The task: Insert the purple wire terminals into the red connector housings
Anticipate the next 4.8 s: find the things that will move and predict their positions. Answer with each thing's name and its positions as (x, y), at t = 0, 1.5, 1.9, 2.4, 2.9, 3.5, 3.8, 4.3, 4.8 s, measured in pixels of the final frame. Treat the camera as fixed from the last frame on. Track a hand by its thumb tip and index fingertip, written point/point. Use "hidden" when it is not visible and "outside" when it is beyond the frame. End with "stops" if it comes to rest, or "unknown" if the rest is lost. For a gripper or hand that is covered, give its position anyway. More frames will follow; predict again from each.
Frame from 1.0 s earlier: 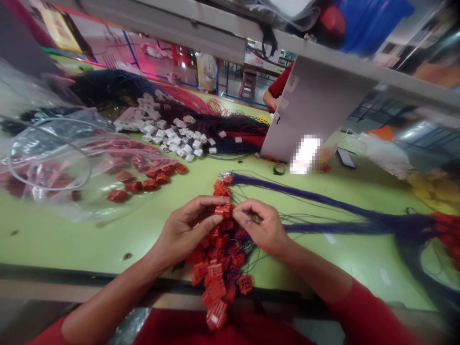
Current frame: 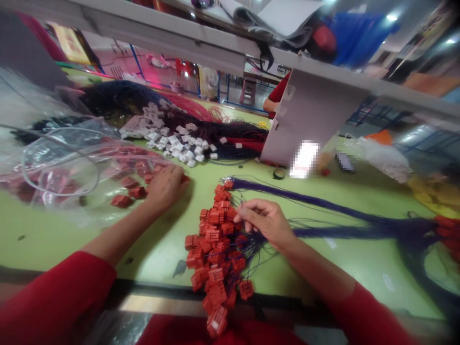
purple wire bundle with red connectors: (224, 253) (224, 253) (224, 253) (238, 253) (234, 258) (236, 254) (253, 261) (248, 249) (245, 247)
black tape roll: (279, 173) (279, 173) (279, 173) (279, 173) (279, 173) (279, 173) (279, 173) (280, 174) (282, 223)
red connector housing: (183, 179) (224, 215) (229, 222) hidden hidden hidden hidden hidden hidden
left hand: (188, 182)/(185, 180) (222, 216)/(232, 210) (229, 225)/(238, 217) (243, 233)/(243, 201) (285, 251)/(283, 226) (282, 242)/(280, 235) (292, 252)/(284, 244) (279, 230)/(270, 226) (267, 217)/(266, 213)
right hand: (237, 211)/(238, 215) (245, 224)/(243, 230) (241, 225)/(240, 231) (295, 254)/(284, 208) (299, 233)/(292, 228) (299, 232)/(296, 233) (302, 224)/(301, 222) (284, 180)/(277, 178) (288, 227)/(286, 233)

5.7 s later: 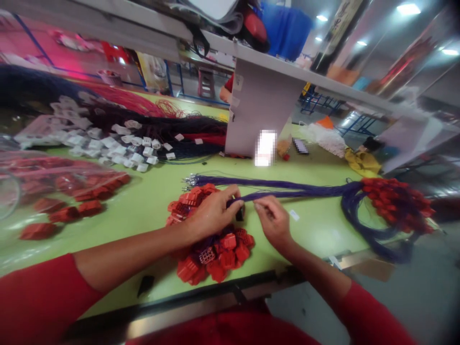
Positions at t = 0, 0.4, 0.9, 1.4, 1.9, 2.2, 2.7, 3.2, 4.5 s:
purple wire bundle with red connectors: (212, 240) (213, 241) (213, 236) (215, 237) (215, 240) (215, 238) (213, 242) (212, 240) (358, 166)
black tape roll: hidden hidden (246, 191) (239, 197) (244, 223) (241, 221) hidden hidden (245, 168)
right hand: (256, 204)/(253, 204) (234, 199)/(233, 202) (248, 199)/(252, 181) (241, 187)/(239, 181) (244, 231)/(248, 223) (238, 218)/(235, 207) (243, 224)/(239, 227) (229, 184)/(223, 170) (379, 147)/(376, 152)

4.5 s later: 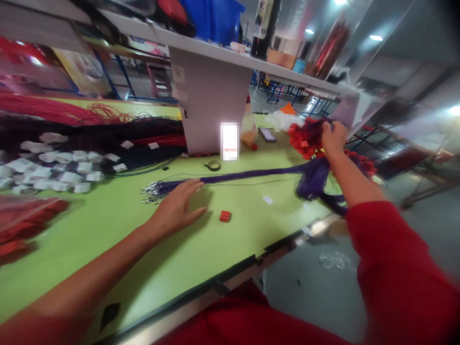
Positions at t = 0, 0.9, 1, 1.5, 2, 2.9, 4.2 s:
purple wire bundle with red connectors: (315, 144) (297, 157) (294, 158) (289, 158) stops
purple wire bundle with bare metal terminals: (212, 179) (209, 192) (205, 199) (208, 198) (197, 190) (158, 215) (161, 221)
left hand: (205, 205)/(204, 184) (192, 205)/(194, 204) (195, 207)/(197, 208) (192, 204)/(193, 207) (228, 220)/(233, 221) (128, 255)/(135, 252) (152, 232)/(150, 246)

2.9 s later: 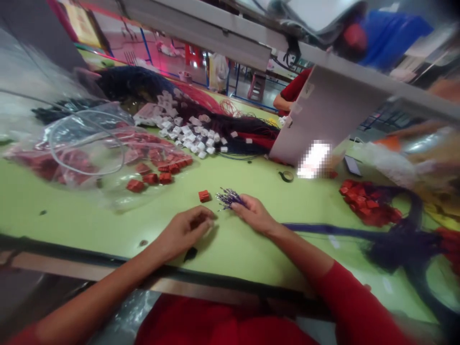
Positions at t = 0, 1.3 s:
left hand: (214, 220)/(214, 219) (233, 213)/(226, 222)
right hand: (230, 205)/(233, 209) (232, 215)/(235, 220)

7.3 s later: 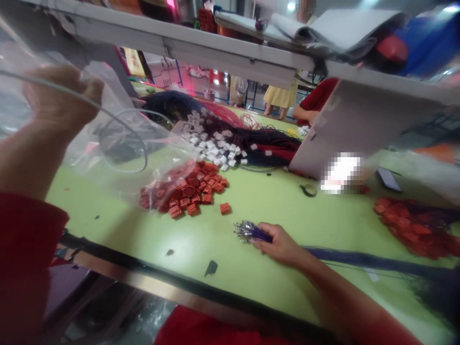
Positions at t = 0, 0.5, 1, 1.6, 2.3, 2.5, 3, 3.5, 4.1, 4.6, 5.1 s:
purple wire bundle with bare metal terminals: (259, 234) (260, 233) (261, 233) (266, 220) (264, 227) (263, 227) (267, 229) (266, 231) (266, 235) (265, 236) (264, 239)
heap of loose red connector housings: (187, 189) (187, 189) (191, 190) (178, 194) (176, 201) (181, 201) stops
red connector housing: hidden hidden hidden hidden hidden hidden (250, 236) (241, 238) (242, 241) (244, 243) (244, 246)
right hand: (252, 242)/(254, 243) (252, 241)/(254, 242) (252, 242)/(255, 243) (259, 227)/(262, 229) (255, 238)/(259, 238) (256, 235)/(260, 238) (259, 238)/(261, 238) (261, 242)/(264, 245) (261, 244)/(269, 249) (261, 247)/(268, 249) (262, 252)/(266, 251)

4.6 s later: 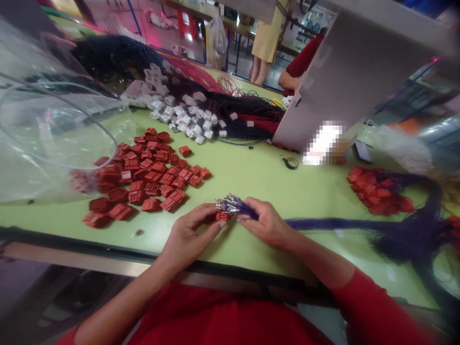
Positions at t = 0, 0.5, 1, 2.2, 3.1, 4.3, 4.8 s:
purple wire bundle with bare metal terminals: (244, 208) (244, 211) (244, 210) (246, 202) (248, 196) (249, 205) (250, 204)
red connector housing: (222, 217) (222, 219) (224, 219) (228, 226) stops
red connector housing: (178, 196) (178, 196) (178, 196) (207, 212) (226, 213) (223, 212) (227, 215)
left hand: (225, 223)/(226, 211) (226, 223)/(230, 215) (227, 224)/(230, 215) (210, 215)/(213, 205) (227, 211)/(228, 207) (227, 219)/(228, 208) (232, 222)/(232, 212)
right hand: (240, 219)/(247, 220) (241, 223)/(245, 222) (242, 223)/(244, 222) (237, 210)/(242, 213) (242, 205)/(247, 209) (244, 218)/(247, 219) (243, 218)/(247, 218)

